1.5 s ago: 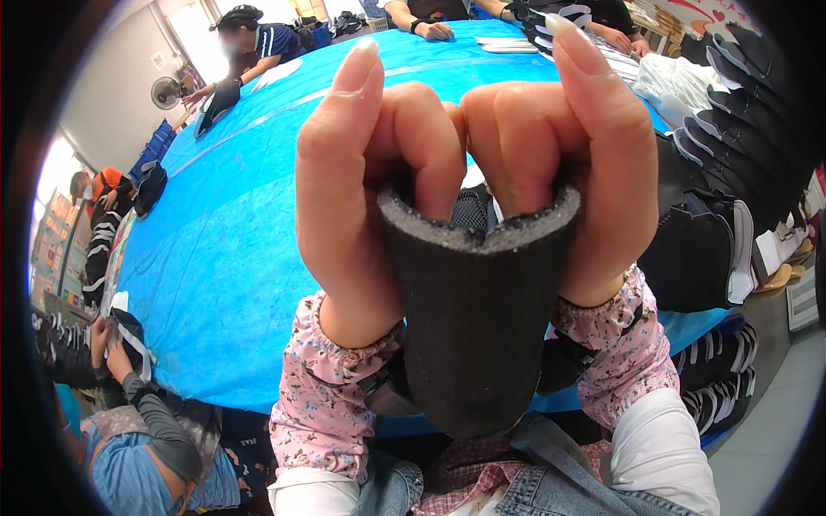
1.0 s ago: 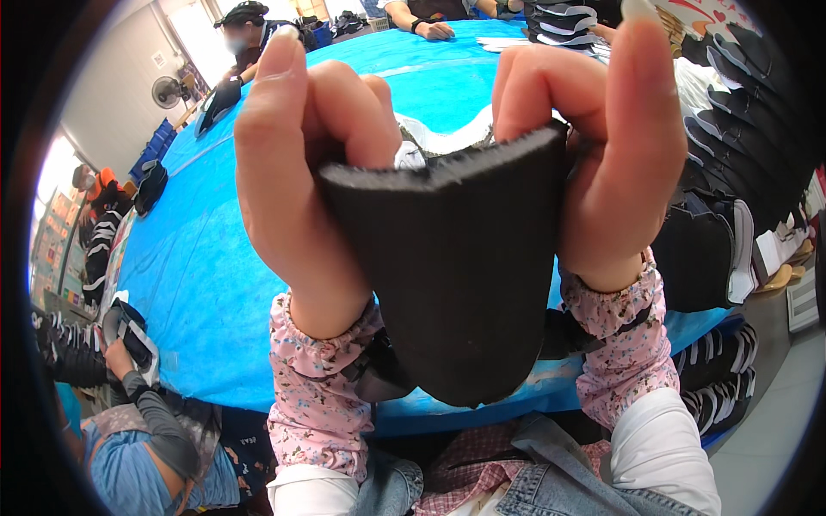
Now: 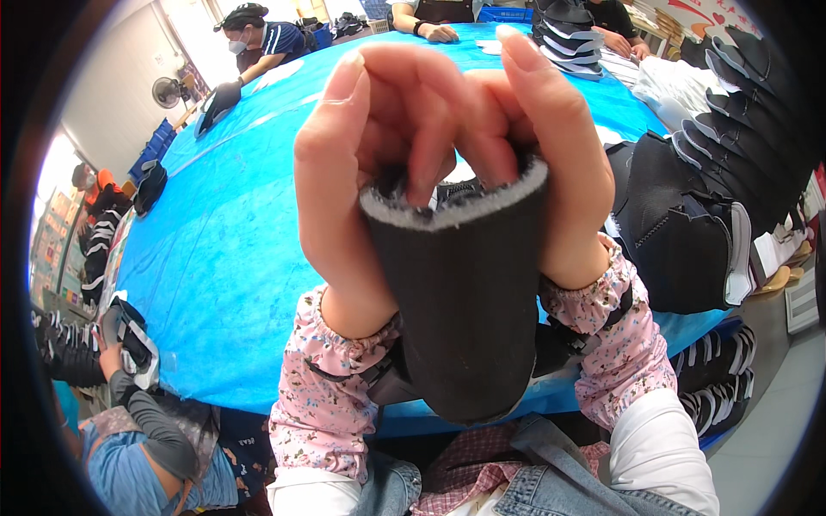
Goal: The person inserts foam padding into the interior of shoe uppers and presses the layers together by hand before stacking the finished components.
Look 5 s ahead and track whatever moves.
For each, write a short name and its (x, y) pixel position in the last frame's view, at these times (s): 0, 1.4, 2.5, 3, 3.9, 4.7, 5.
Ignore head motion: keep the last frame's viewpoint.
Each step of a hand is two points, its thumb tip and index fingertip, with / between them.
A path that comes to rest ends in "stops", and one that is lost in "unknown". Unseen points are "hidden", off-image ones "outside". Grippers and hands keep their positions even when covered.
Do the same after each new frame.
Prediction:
black shoe upper: (462, 297) (478, 281) (457, 283) (469, 253) (453, 278) (508, 287) (547, 323)
left hand: (316, 60)/(448, 107) (424, 100)/(473, 180) (485, 114)/(494, 167) (403, 80)/(424, 183) (293, 71)/(382, 178) (417, 8)/(485, 142) (635, 85)/(572, 180)
right hand: (531, 31)/(507, 164) (455, 115)/(462, 174) (483, 123)/(476, 167) (538, 87)/(523, 168) (539, 49)/(513, 186) (755, 143)/(630, 190) (619, 335)/(643, 233)

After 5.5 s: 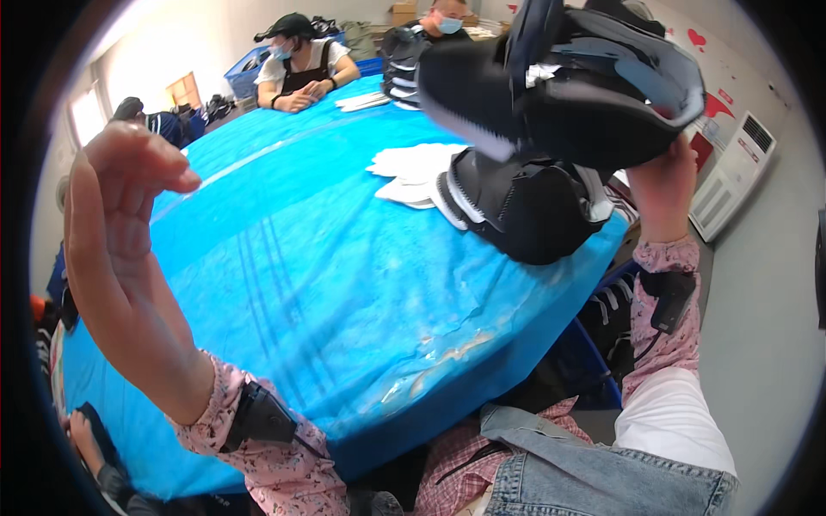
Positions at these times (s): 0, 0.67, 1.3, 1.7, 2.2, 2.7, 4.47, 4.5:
black shoe upper: (574, 88) (589, 160) (586, 177) (575, 165) (551, 156) (547, 158) (548, 200) (548, 200)
left hand: (70, 208)/(142, 132) (220, 135)/(269, 144) (415, 219)/(412, 198) (520, 215)/(502, 171) (465, 212)/(464, 182) (466, 152)/(454, 123) (397, 214)/(378, 186) (394, 214)/(375, 187)
right hand: (674, 129)/(658, 113) (640, 218)/(629, 203) (621, 173)/(641, 154) (628, 181)/(633, 174) (580, 179)/(595, 164) (574, 183)/(579, 171) (593, 384)/(597, 373) (592, 383)/(595, 372)

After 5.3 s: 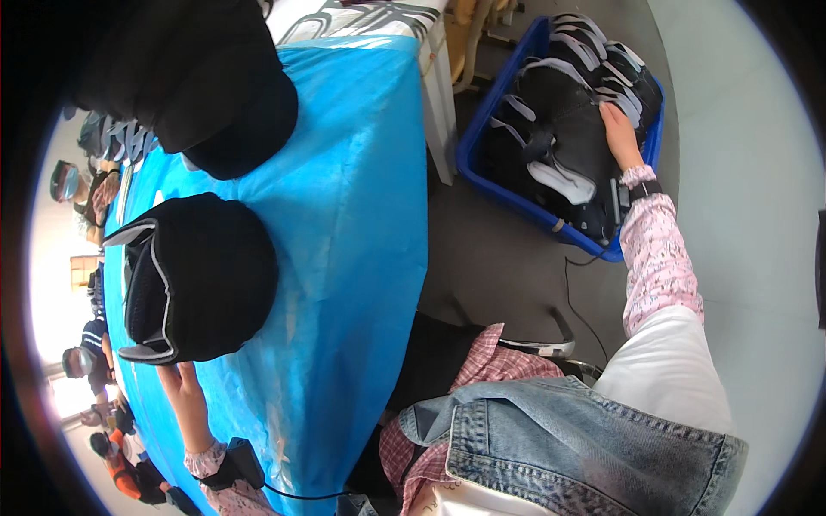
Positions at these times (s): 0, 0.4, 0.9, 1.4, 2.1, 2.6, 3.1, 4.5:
black shoe upper: (568, 132) (556, 165) (101, 215) (169, 204) (175, 224) (145, 266) (125, 332) (125, 332)
short stack of black shoe uppers: (250, 275) (250, 275) (250, 275) (250, 275) (246, 259) (235, 275) (195, 332) (195, 332)
left hand: (181, 351)/(163, 331) (206, 327)/(157, 293) (214, 301)/(158, 278) (206, 319)/(135, 317) (225, 301)/(139, 270) (239, 290)/(138, 257) (204, 368)/(186, 354) (205, 393)/(202, 380)
right hand: (599, 106)/(596, 103) (642, 111)/(609, 96) (149, 101)/(142, 140) (269, 58)/(276, 52) (310, 109)/(300, 87) (325, 188)/(305, 138) (310, 420)/(312, 397) (177, 338)/(186, 343)

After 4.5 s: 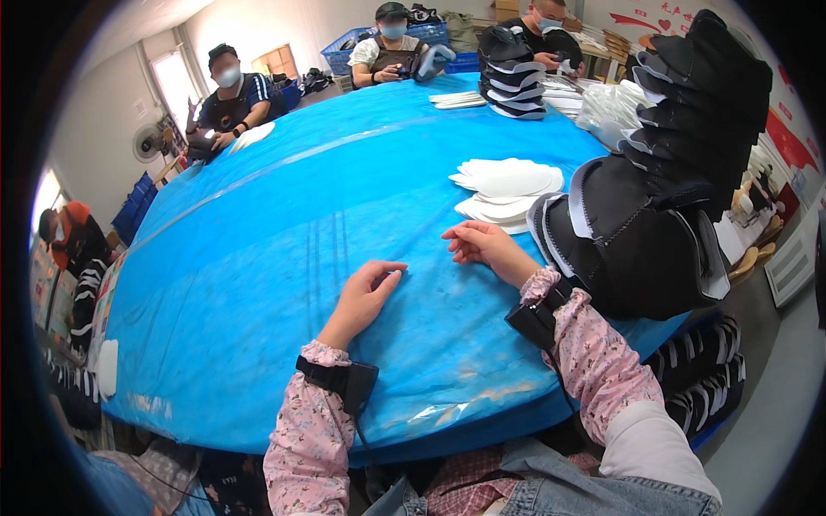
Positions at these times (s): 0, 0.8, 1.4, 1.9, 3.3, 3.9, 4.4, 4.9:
left hand: (398, 275)/(404, 267) (398, 277)/(404, 268) (399, 277)/(405, 270) (400, 277)/(405, 269) (375, 254)/(387, 242) (404, 282)/(392, 281) (388, 262)/(387, 291) (369, 258)/(380, 278)
right hand: (456, 228)/(445, 238) (458, 228)/(445, 239) (458, 229)/(445, 239) (458, 229)/(446, 238) (460, 221)/(455, 245) (459, 222)/(455, 246) (456, 222)/(451, 245) (646, 350)/(654, 334)

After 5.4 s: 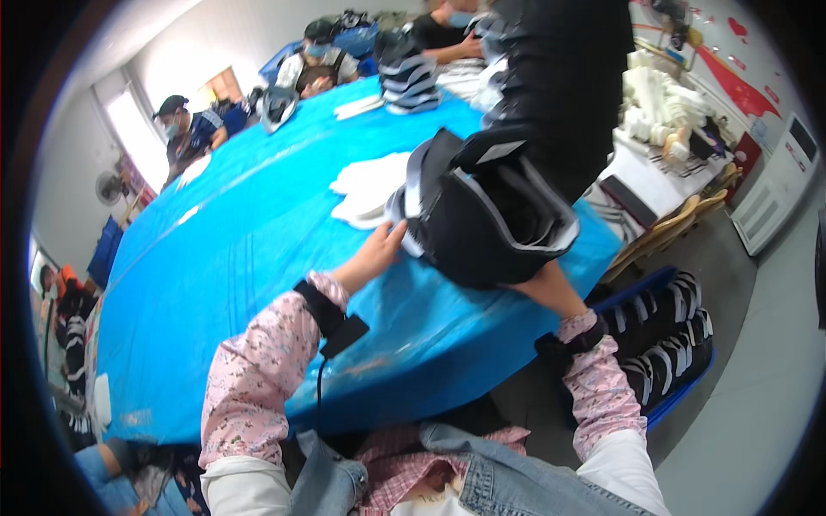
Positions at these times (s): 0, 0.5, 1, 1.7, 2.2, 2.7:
black shoe upper: (488, 196) (449, 216) hidden outside hidden hidden
short stack of black shoe uppers: (471, 248) (471, 174) (700, 12) outside outside outside
left hand: (405, 226)/(404, 225) (381, 189)/(408, 185) (255, 49)/(383, 13) (365, 154)/(410, 134) (418, 142)/(438, 135) (372, 95)/(376, 70)
right hand: (501, 284)/(517, 233) (492, 259)/(542, 173) (680, 46)/(701, 28) outside outside outside

